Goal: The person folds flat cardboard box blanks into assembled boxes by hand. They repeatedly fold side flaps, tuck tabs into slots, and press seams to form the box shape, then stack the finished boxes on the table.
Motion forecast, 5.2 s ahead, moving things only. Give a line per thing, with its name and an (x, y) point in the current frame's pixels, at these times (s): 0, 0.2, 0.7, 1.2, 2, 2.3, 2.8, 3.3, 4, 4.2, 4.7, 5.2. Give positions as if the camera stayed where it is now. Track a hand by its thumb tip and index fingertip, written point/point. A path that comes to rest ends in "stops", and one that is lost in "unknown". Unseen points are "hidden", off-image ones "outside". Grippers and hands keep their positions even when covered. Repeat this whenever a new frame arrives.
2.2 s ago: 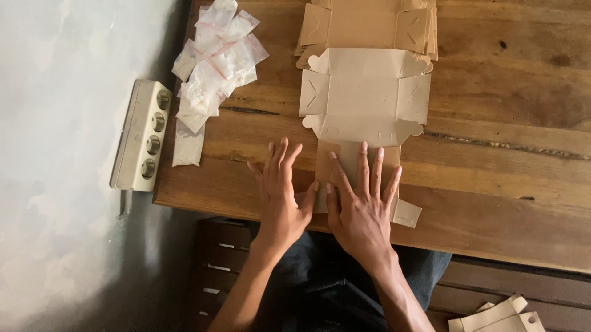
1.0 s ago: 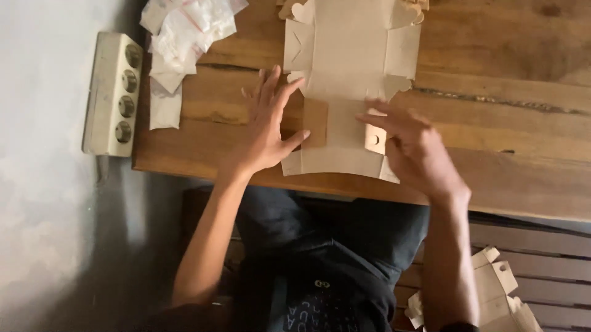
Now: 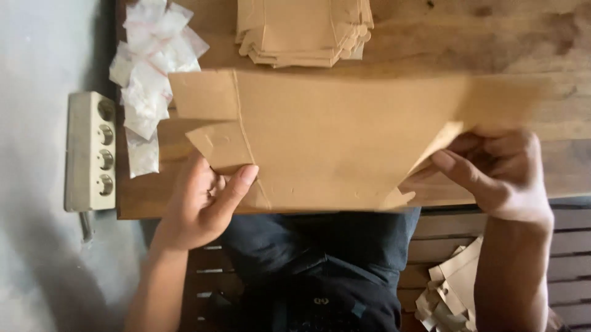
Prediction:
flat brown cardboard box blank: (323, 152) (318, 154) (314, 152) (313, 141) (311, 154) (313, 154) stops
left hand: (251, 170)/(256, 145) (253, 149)/(240, 159) (334, 159)/(322, 102) (334, 129)/(329, 84) (336, 139)/(331, 109) (335, 141)/(327, 112) (336, 138)/(331, 107) (337, 138)/(331, 108) (331, 139)/(327, 111) stops
right hand: (432, 160)/(431, 176) (413, 120)/(407, 114) (375, 95)/(367, 101) (341, 104)/(336, 87) (345, 117)/(380, 78) (340, 80)/(376, 45) (346, 119)/(370, 79) (345, 115)/(370, 73) (340, 109)/(367, 70) (340, 132)/(370, 94) (335, 102)/(369, 62) (339, 106)/(367, 70)

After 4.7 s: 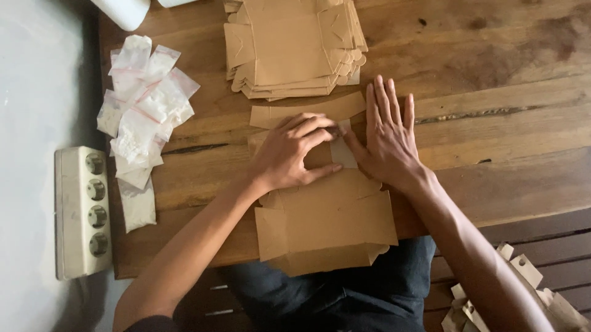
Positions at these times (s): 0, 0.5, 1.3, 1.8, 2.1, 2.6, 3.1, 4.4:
left hand: (342, 172)/(330, 142) (338, 172)/(332, 141) (339, 171)/(332, 142) (340, 169)/(329, 143) (335, 169)/(331, 141) (339, 170)/(330, 141) (339, 171)/(329, 142) (252, 159)/(237, 136)
right hand: (337, 130)/(368, 87) (342, 135)/(367, 94) (340, 137)/(368, 93) (345, 125)/(370, 82) (347, 169)/(376, 121) (340, 134)/(370, 91) (342, 125)/(371, 82) (336, 126)/(305, 100)

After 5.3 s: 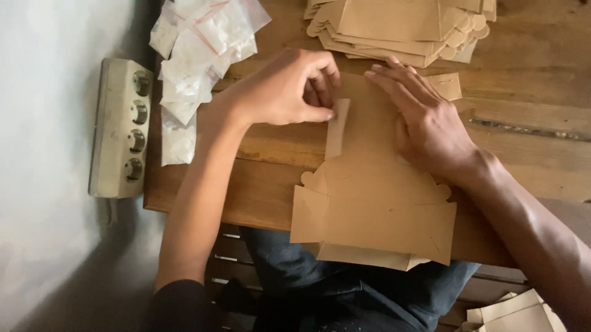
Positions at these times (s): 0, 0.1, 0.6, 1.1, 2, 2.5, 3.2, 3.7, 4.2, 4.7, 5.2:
left hand: (331, 121)/(335, 92) (334, 124)/(332, 98) (332, 157)/(342, 62) (335, 137)/(338, 44) (332, 145)/(297, 92) (335, 95)/(296, 54) (326, 147)/(290, 106) (331, 94)/(294, 56) (331, 147)/(298, 105) (334, 108)/(295, 68) (333, 128)/(297, 84)
right hand: (414, 113)/(371, 73) (419, 117)/(369, 75) (349, 163)/(340, 100) (349, 163)/(342, 102) stops

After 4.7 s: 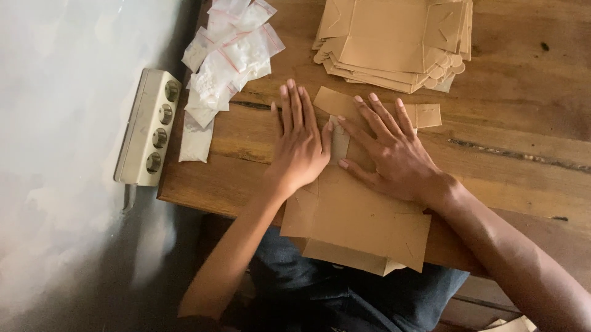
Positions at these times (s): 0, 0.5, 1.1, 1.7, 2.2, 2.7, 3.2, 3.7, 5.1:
flat brown cardboard box blank: (362, 178) (362, 177) (363, 178) (363, 177) (363, 178) (364, 177) (365, 178) (365, 178) (388, 25)
left hand: (332, 122)/(302, 87) (330, 139)/(302, 99) (328, 136)/(299, 97) (336, 121)/(307, 86) (324, 160)/(299, 124) (328, 130)/(308, 88) (326, 140)/(305, 100) (326, 149)/(301, 110) outside/(275, 30)
right hand: (341, 164)/(339, 117) (342, 163)/(338, 116) (343, 164)/(340, 117) (342, 164)/(339, 117) (343, 165)/(340, 118) (343, 165)/(340, 117) (344, 164)/(340, 117) (343, 164)/(340, 117) (474, 89)/(469, 88)

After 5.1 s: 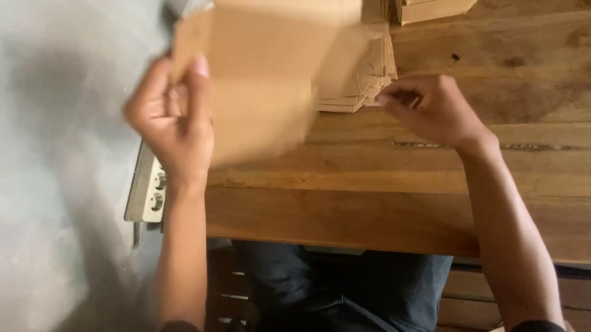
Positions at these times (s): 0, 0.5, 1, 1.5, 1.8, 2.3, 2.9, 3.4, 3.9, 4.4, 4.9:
flat brown cardboard box blank: (272, 74) (335, 150) (333, 150) (332, 149) (332, 148) (332, 149) (329, 152) (347, 153) (334, 167) stops
left hand: (197, 61)/(202, 89) (319, 199)/(332, 191) (337, 179)/(349, 156) (333, 178)/(347, 161) (332, 180)/(358, 154) (333, 182)/(354, 158) (322, 191)/(320, 202) (352, 194)/(345, 137) (335, 186)/(343, 159) (350, 147)/(342, 141) (350, 160)/(346, 141)
right hand: (379, 101)/(378, 101) (411, 105)/(409, 113) (393, 131)/(396, 136) (392, 123)/(398, 130) (374, 148)/(369, 152) (365, 140)/(374, 136) (357, 144)/(369, 130) (403, 124)/(392, 121) (403, 143)/(407, 159) (384, 152)/(382, 160) (367, 155)/(359, 159)

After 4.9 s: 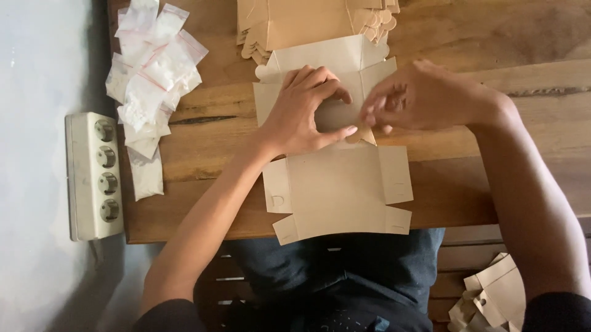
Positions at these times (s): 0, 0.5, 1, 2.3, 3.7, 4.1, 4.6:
left hand: (353, 131)/(345, 106) (358, 128)/(346, 70) stops
right hand: (374, 122)/(363, 127) (375, 144)/(399, 100) (378, 144)/(417, 95) (376, 145)/(421, 94) (371, 141)/(433, 86) (359, 118)/(424, 55) (361, 132)/(426, 71)

